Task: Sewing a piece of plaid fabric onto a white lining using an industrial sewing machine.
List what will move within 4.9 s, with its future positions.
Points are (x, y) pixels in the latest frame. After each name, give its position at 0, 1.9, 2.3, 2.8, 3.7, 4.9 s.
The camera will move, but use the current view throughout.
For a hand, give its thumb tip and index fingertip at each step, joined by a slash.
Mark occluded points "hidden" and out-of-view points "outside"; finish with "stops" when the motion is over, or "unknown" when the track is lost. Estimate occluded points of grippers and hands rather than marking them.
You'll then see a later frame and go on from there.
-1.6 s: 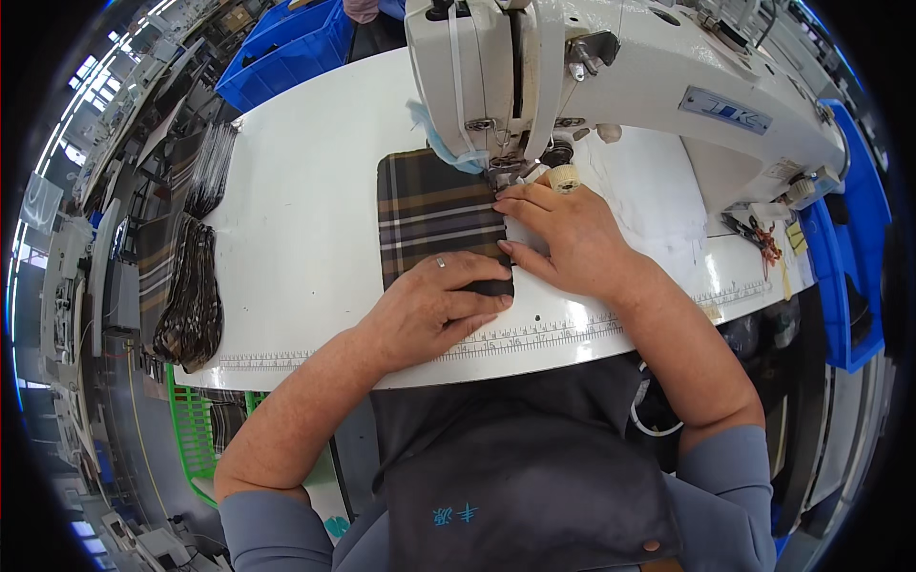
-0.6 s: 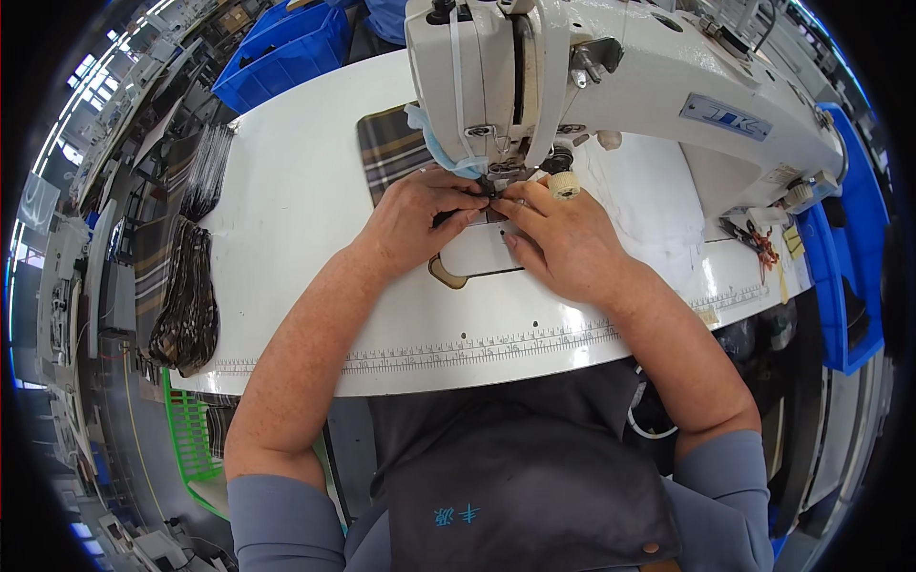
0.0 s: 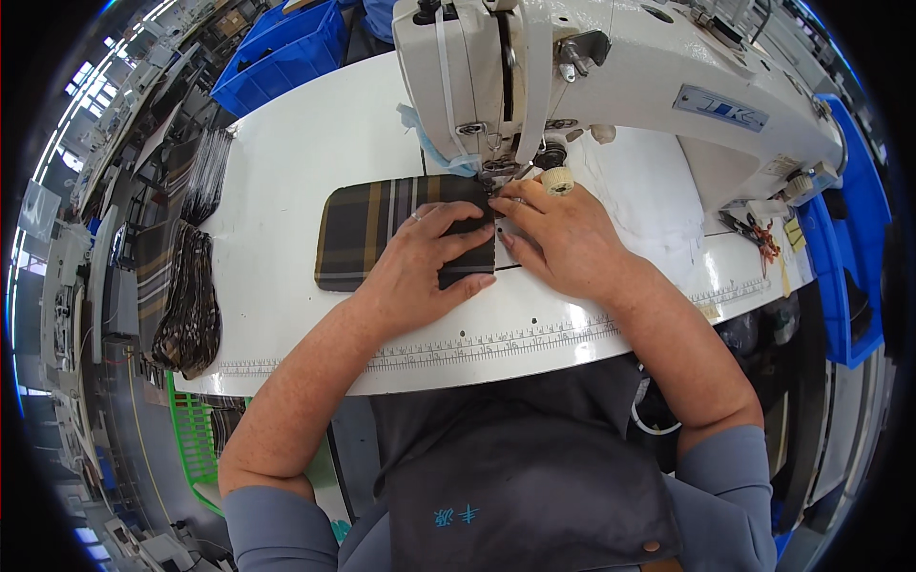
brown plaid fabric piece: (401, 233) (311, 152) (290, 140) stops
white lining piece: (648, 200) (648, 200) (648, 200) (648, 200) (636, 206) (630, 205)
left hand: (482, 274)/(486, 230) (368, 175)/(387, 155) (327, 166)/(337, 142) (449, 309)/(440, 240) (483, 321)/(479, 254) unknown
right hand: (513, 239)/(504, 205) (520, 238)/(504, 208) (519, 242)/(506, 219) (650, 210)/(660, 196) (634, 197)/(637, 195) (622, 189)/(618, 189)

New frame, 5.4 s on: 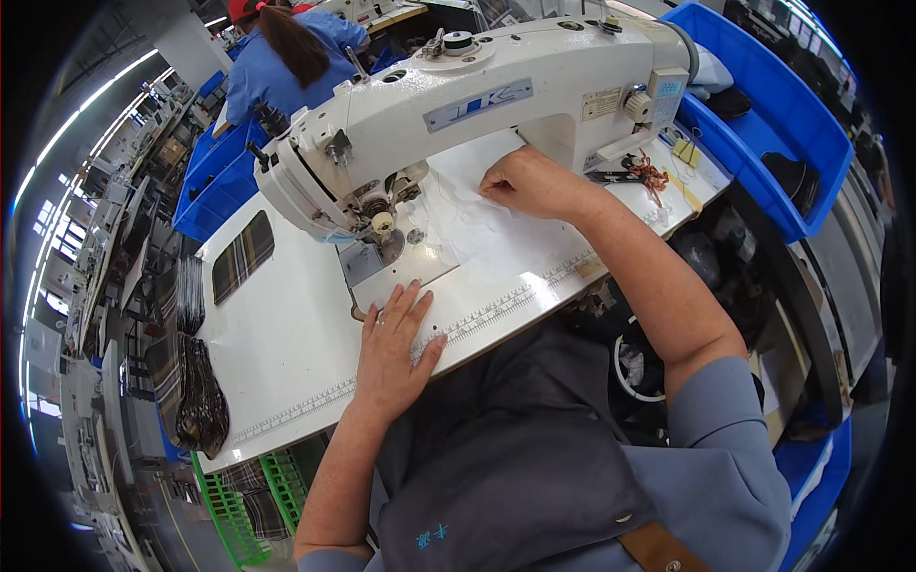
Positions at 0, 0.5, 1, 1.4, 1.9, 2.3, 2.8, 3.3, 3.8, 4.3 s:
white lining piece: (484, 204) (485, 209) (499, 209) (467, 318) (368, 373) (363, 378) (366, 383) stops
left hand: (440, 337)/(427, 291) (474, 239)/(472, 203) (461, 226)/(454, 211) (443, 307)/(426, 266) (351, 363)/(339, 334) (187, 382)/(180, 374) (195, 397)/(181, 392) (191, 404)/(186, 406) (194, 403)/(188, 404) (148, 398)/(148, 400)
right hand: (495, 196)/(491, 198) (501, 221)/(502, 206) (513, 221)/(508, 208) (499, 374)/(499, 351) (418, 322)/(411, 317) (409, 332)/(401, 316) stops

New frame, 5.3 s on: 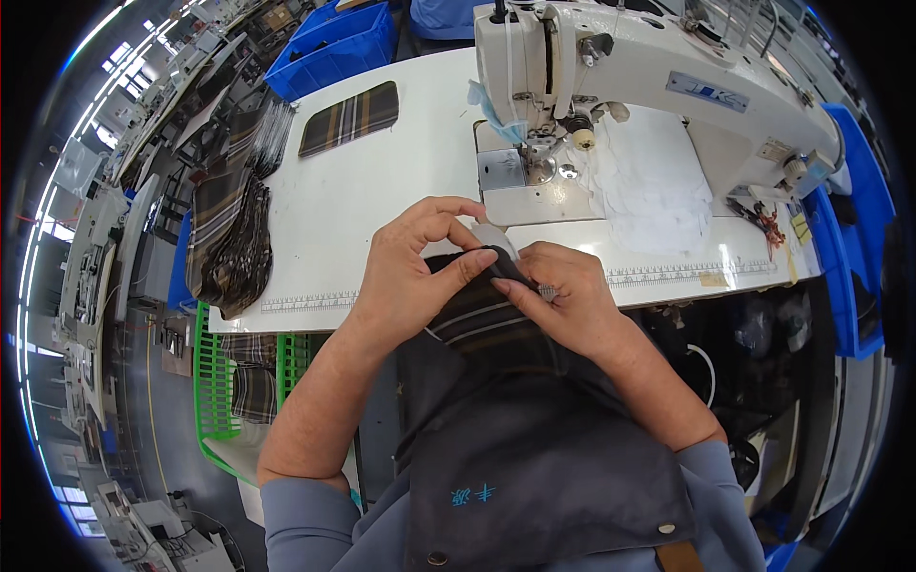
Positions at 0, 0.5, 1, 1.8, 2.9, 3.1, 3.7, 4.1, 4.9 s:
white lining piece: (497, 240) hidden hidden (530, 338) (531, 290) hidden hidden hidden hidden
brown plaid fabric piece: (484, 315) (491, 300) (488, 301) (476, 287) (484, 232) (498, 227) (500, 210) stops
left hand: (489, 260)/(470, 252) (478, 248)/(464, 252) (471, 251)/(455, 255) (503, 205)/(495, 198) (506, 165)/(500, 144) (517, 222)/(514, 196) (510, 288)/(524, 278) (499, 290)/(523, 280) (505, 302)/(529, 285)
right hand: (501, 287)/(513, 279) (518, 281)/(531, 279) (509, 282)/(527, 285) (531, 243)/(519, 231) (546, 208)/(536, 198) (550, 215)/(540, 199) (556, 316)/(553, 288) (542, 325)/(542, 294) (547, 323)/(546, 297)

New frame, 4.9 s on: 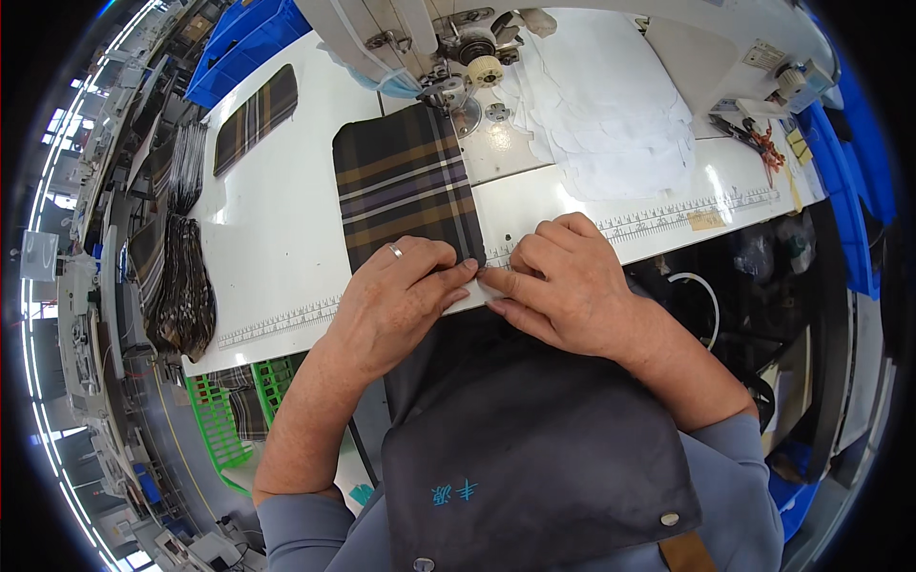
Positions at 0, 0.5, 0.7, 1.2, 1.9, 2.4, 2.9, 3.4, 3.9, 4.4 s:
brown plaid fabric piece: (406, 186) (403, 186) (405, 181) (405, 192) (393, 146) (374, 107) (359, 168) (371, 176) (360, 143) (355, 159)
left hand: (449, 289)/(471, 266) (453, 268)/(452, 254) (453, 263)/(451, 251) (465, 246)/(476, 194) (452, 216)/(461, 199) (438, 161)/(449, 147) (441, 148)/(442, 129) (443, 205)/(448, 172) (434, 171)/(448, 152) (432, 148)/(441, 127)
right hand: (505, 304)/(495, 276) (496, 264)/(487, 240) (502, 263)/(491, 245) (509, 274)/(501, 262) (491, 202)/(490, 193) (479, 160)/(470, 147) (476, 159)/(466, 128) (482, 170)/(466, 147) (480, 169)/(468, 139) (479, 166)/(465, 133)

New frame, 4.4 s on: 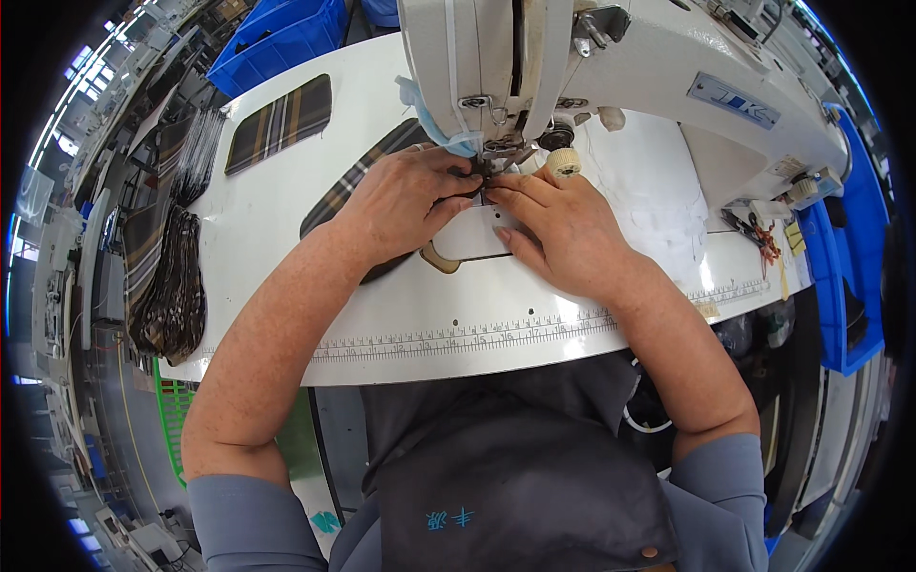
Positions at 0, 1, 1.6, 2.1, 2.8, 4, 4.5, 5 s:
brown plaid fabric piece: (384, 197) (438, 225) (415, 158) (384, 192) (400, 222) (407, 235) (379, 276) (298, 333)
left hand: (462, 202)/(474, 182) (473, 318)/(490, 293) (461, 226)/(480, 212) (467, 208)/(477, 189) (464, 276)/(484, 250) (473, 201)/(469, 164) (470, 256)/(461, 185) (438, 414)/(445, 323)
right hand: (506, 231)/(499, 195) (502, 244)/(501, 198) (508, 234)/(502, 197) (508, 232)/(504, 195) (509, 239)/(503, 206) (513, 226)/(502, 195) (504, 244)/(485, 197) (392, 289)/(371, 223)

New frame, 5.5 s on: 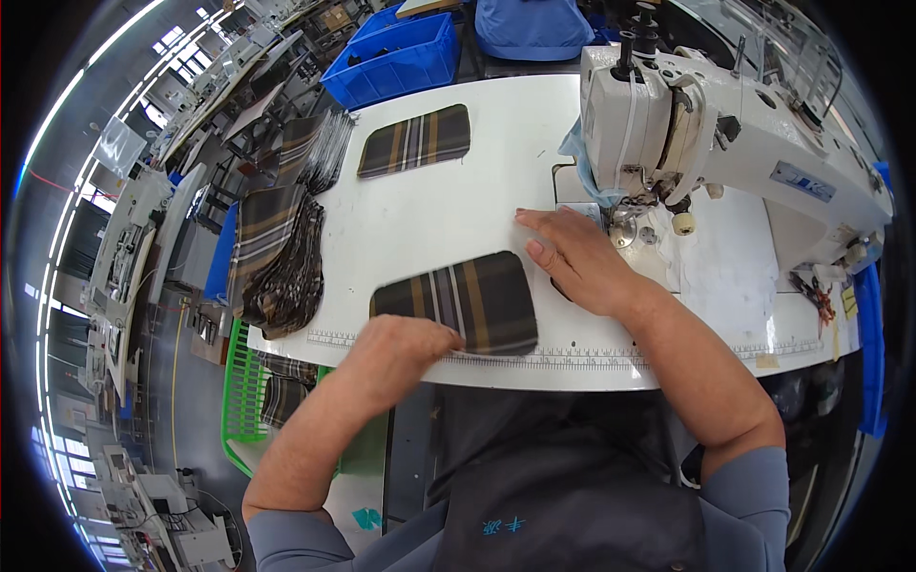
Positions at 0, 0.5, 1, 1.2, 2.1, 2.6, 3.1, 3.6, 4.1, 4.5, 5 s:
brown plaid fabric piece: (455, 306) (399, 108) (416, 136) stops
white lining piece: (727, 260) (727, 260) (727, 260) (727, 260) (719, 250) (716, 250) (725, 288) (650, 350) (546, 339) (547, 332) (556, 350)
left hand: (442, 355)/(455, 332) (374, 126)/(390, 113) (422, 172)/(427, 147) (431, 184)/(429, 145) (578, 387)/(572, 312) (595, 372)/(595, 316) (677, 294)/(683, 293) (598, 313)/(621, 289) (497, 378)/(475, 301) (421, 363)/(412, 312) (269, 253)/(261, 256)
right hand: (526, 251)/(518, 221) (515, 263)/(512, 239) (516, 266)/(515, 241) (509, 264)/(510, 242) (716, 252)/(719, 239) (731, 234)/(729, 231) (683, 386)/(695, 381) (677, 379)/(649, 390) (588, 321)/(589, 274) (606, 320)/(618, 241) (597, 325)/(595, 297)

